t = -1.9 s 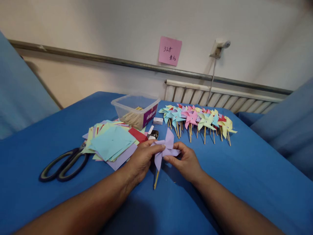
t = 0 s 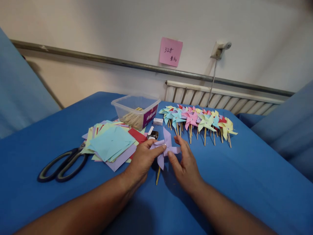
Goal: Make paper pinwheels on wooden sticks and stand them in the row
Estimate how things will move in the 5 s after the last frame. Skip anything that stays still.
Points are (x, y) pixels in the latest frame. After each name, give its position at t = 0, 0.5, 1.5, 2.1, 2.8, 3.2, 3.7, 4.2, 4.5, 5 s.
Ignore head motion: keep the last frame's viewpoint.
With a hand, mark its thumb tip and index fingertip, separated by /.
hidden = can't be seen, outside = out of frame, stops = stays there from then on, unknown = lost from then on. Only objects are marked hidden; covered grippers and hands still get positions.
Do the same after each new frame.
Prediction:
purple paper pinwheel on a wooden stick: (165, 148) (164, 148) (162, 148) (159, 142) (159, 138) (158, 137) (158, 137) (160, 134) (182, 118) (221, 122)
left hand: (167, 145)/(166, 144) (168, 146)/(168, 145) (165, 146)/(165, 144) (161, 139)/(160, 138) (157, 135)/(160, 137) (150, 129)/(158, 133) (151, 131)/(157, 133) (153, 131)/(158, 133) (156, 134)/(159, 134) (161, 138)/(162, 138)
right hand: (169, 155)/(175, 136) (168, 157)/(168, 139) (158, 168)/(169, 138) (154, 169)/(159, 165) (157, 164)/(161, 165) (158, 162)/(161, 163) (158, 161)/(162, 163) (159, 158)/(164, 159) (181, 137)/(182, 140) (220, 137)/(218, 140)

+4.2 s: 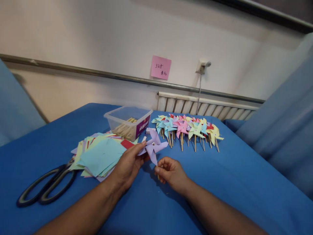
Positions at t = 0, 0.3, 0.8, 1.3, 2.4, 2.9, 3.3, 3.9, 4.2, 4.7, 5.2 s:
purple paper pinwheel on a wooden stick: (154, 145) (173, 129) (209, 130) (209, 130) (210, 133) stops
light blue pinwheel paper: (101, 155) (101, 155) (101, 155) (101, 155) (101, 155) (101, 155) (111, 155) (113, 154) (111, 155) (142, 151) (156, 146)
left hand: (147, 142)/(151, 144) (150, 145)/(153, 144) (154, 148)/(155, 149) (159, 152)/(159, 152) (163, 179)/(168, 177) (153, 167)/(154, 170) (117, 163)/(118, 151) (107, 153)/(112, 140) (99, 143)/(103, 134) (146, 146)/(140, 138) (155, 146)/(153, 148)
right hand: (154, 168)/(158, 169) (174, 146)/(175, 149) (210, 144)/(209, 146) (210, 144)/(208, 146) (154, 153)/(156, 149) (155, 159)/(155, 159) (155, 162)/(153, 162) (154, 164)/(152, 163) (153, 165)/(152, 164) (154, 155)/(151, 152) (161, 148)/(163, 153)

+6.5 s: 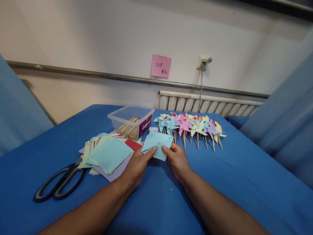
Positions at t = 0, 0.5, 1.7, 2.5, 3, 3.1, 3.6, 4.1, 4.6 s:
light blue pinwheel paper: (158, 145) (156, 144) (147, 144) (154, 141) (156, 144) (156, 144) (156, 145) (156, 146) (158, 154)
left hand: (157, 148)/(160, 147) (155, 146)/(158, 148) (153, 145)/(152, 139) (153, 145)/(156, 142) (154, 146)/(156, 146) (155, 146)/(157, 147) (159, 151)/(158, 146) (159, 152)/(157, 148) (159, 154)/(159, 149)
right hand: (163, 147)/(162, 147) (160, 149)/(162, 158) (162, 153)/(162, 139) (162, 151)/(161, 149) (159, 154)/(160, 157) (159, 155)/(160, 158) (159, 154)/(161, 160) (157, 155)/(159, 161) (166, 146)/(171, 139)

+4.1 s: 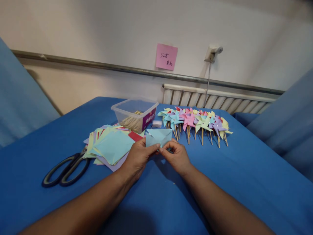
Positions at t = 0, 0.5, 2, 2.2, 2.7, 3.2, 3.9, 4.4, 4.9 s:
light blue pinwheel paper: (159, 138) (161, 147) (155, 141) (156, 143) (156, 144) (156, 145) (155, 143) (157, 144) (157, 144)
left hand: (162, 145)/(160, 141) (162, 148)/(161, 143) (155, 140)/(155, 139) (157, 144)/(155, 145) (160, 148)/(157, 152) (161, 148)/(156, 152) (159, 144)/(156, 150) (161, 145)/(157, 151) (162, 146)/(157, 152)
right hand: (160, 149)/(162, 154) (169, 140)/(174, 133) (162, 156)/(156, 147) (160, 156)/(153, 153) (163, 149)/(161, 150) (163, 148)/(160, 146) (161, 148)/(161, 150) (165, 145)/(165, 149) (162, 148)/(166, 152)

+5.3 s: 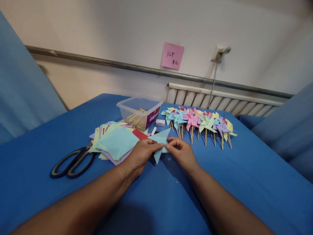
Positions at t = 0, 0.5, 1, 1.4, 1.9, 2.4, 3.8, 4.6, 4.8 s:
light blue pinwheel paper: (161, 142) (165, 142) (165, 146) (168, 141) (167, 140) (160, 135) (162, 141) (163, 144) (163, 144)
left hand: (166, 144)/(160, 149) (166, 143)/(160, 148) (167, 147)/(160, 150) (168, 144)/(165, 145) (167, 143)/(167, 140) (156, 135)/(158, 132) (162, 141)/(162, 139) (166, 145)/(166, 143) (166, 145)/(165, 144)
right hand: (166, 145)/(169, 148) (169, 144)/(169, 139) (167, 149)/(166, 143) (168, 144)/(167, 140) (167, 142)/(166, 138) (169, 145)/(171, 132) (166, 149)/(167, 150) (168, 148)/(170, 152) (168, 148)/(170, 152)

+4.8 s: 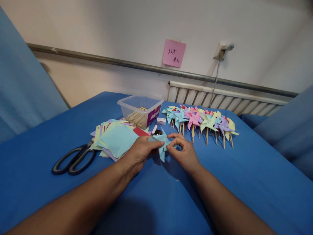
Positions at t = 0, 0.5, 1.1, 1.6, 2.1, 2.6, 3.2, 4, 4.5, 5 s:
light blue pinwheel paper: (163, 142) (163, 143) (166, 154) (165, 150) (169, 140) (167, 141) (160, 138) (164, 140) stops
left hand: (167, 143)/(166, 142) (166, 143)/(165, 143) (165, 154)/(165, 153) (166, 149)/(163, 149) (169, 143)/(169, 140) (168, 141)/(167, 141) (160, 137)/(160, 135) (166, 142)/(163, 142) (165, 142)/(163, 143) (168, 142)/(166, 143)
right hand: (168, 146)/(170, 150) (167, 146)/(170, 151) (166, 153)/(166, 141) (165, 148)/(168, 143) (171, 139)/(174, 138) (170, 140)/(173, 138) (168, 151)/(164, 141) (169, 144)/(170, 147) stops

